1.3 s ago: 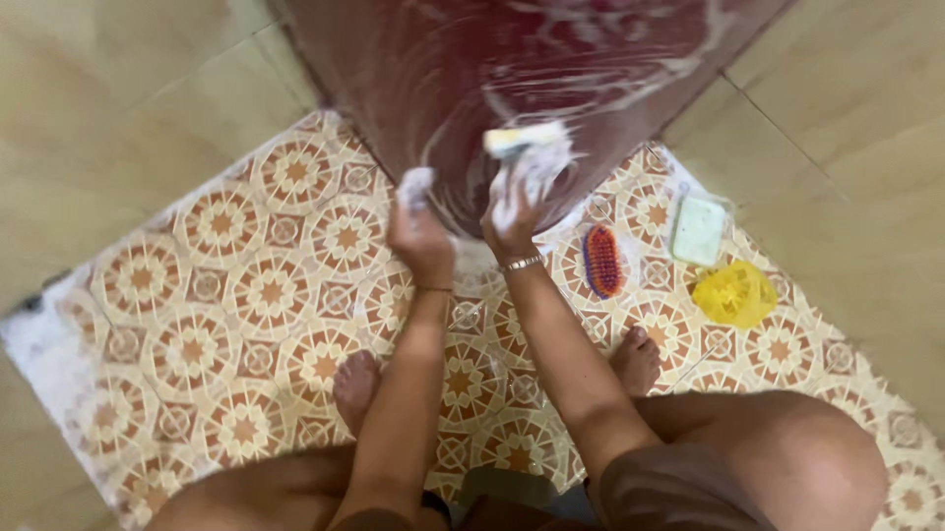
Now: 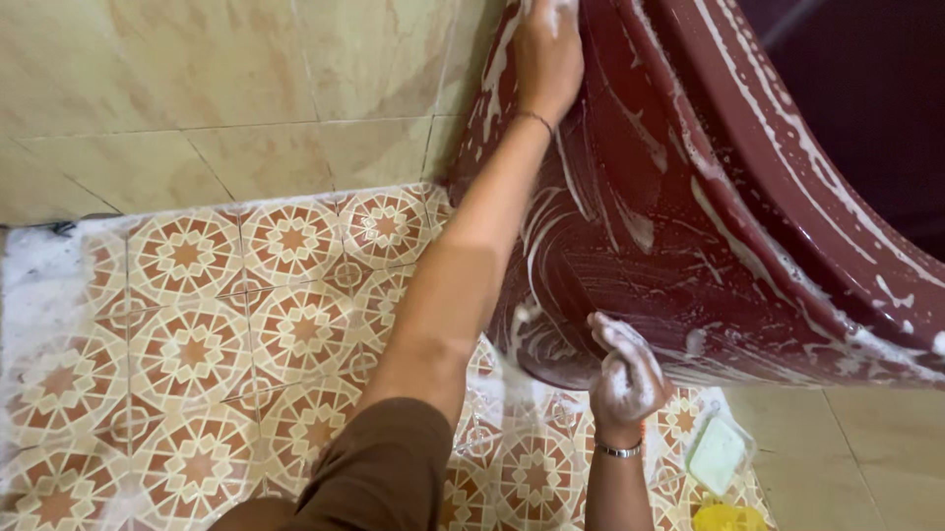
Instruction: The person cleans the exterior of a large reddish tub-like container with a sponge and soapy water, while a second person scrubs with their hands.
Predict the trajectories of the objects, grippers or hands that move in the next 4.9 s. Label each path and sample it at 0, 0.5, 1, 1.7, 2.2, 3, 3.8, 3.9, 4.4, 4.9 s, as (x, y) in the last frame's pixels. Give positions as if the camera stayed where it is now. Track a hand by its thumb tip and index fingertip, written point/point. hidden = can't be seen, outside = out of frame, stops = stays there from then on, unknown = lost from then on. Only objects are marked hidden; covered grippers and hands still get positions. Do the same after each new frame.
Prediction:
soapy yellow sponge: hidden hidden (632, 103) (580, 118) (483, 265) (508, 335) (530, 368) (549, 370) (578, 371) (597, 374)
left hand: (571, 18)/outside (597, 54)/(583, 24) (626, 162)/(629, 131) (577, 170)/(578, 145) (491, 273)/(494, 270) (519, 345)/(518, 339) (543, 372)/(542, 371) (557, 372)/(559, 376) (589, 420)/(593, 388) (511, 376)/(524, 359)
right hand: (619, 338)/(608, 327) (623, 339)/(613, 332) (620, 342)/(610, 337) (618, 346)/(604, 345) (592, 381)/(585, 377) (587, 404)/(582, 399) (628, 449)/(624, 437) (625, 452)/(621, 439) (616, 449)/(613, 433) (584, 373)/(626, 381)

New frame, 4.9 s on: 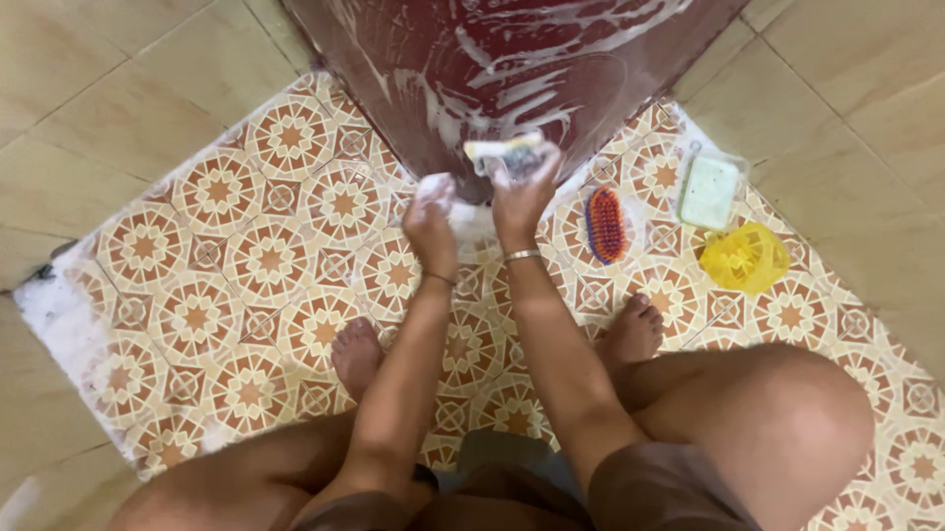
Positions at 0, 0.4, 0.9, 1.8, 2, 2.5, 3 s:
soapy yellow sponge: (505, 153) (557, 141) (511, 204) (543, 206) (487, 219) (614, 106) (595, 137)
left hand: (437, 199)/(443, 178) (411, 216)/(414, 199) (419, 223)/(423, 211) (426, 225)/(427, 214) (421, 226)/(426, 217) (429, 218)/(429, 206) (429, 196)/(429, 187)
right hand: (493, 160)/(533, 145) (540, 151)/(575, 137) (491, 215)/(525, 198) (530, 204)/(543, 204) (484, 234)/(499, 219) (601, 126)/(627, 104) (559, 168)/(596, 153)

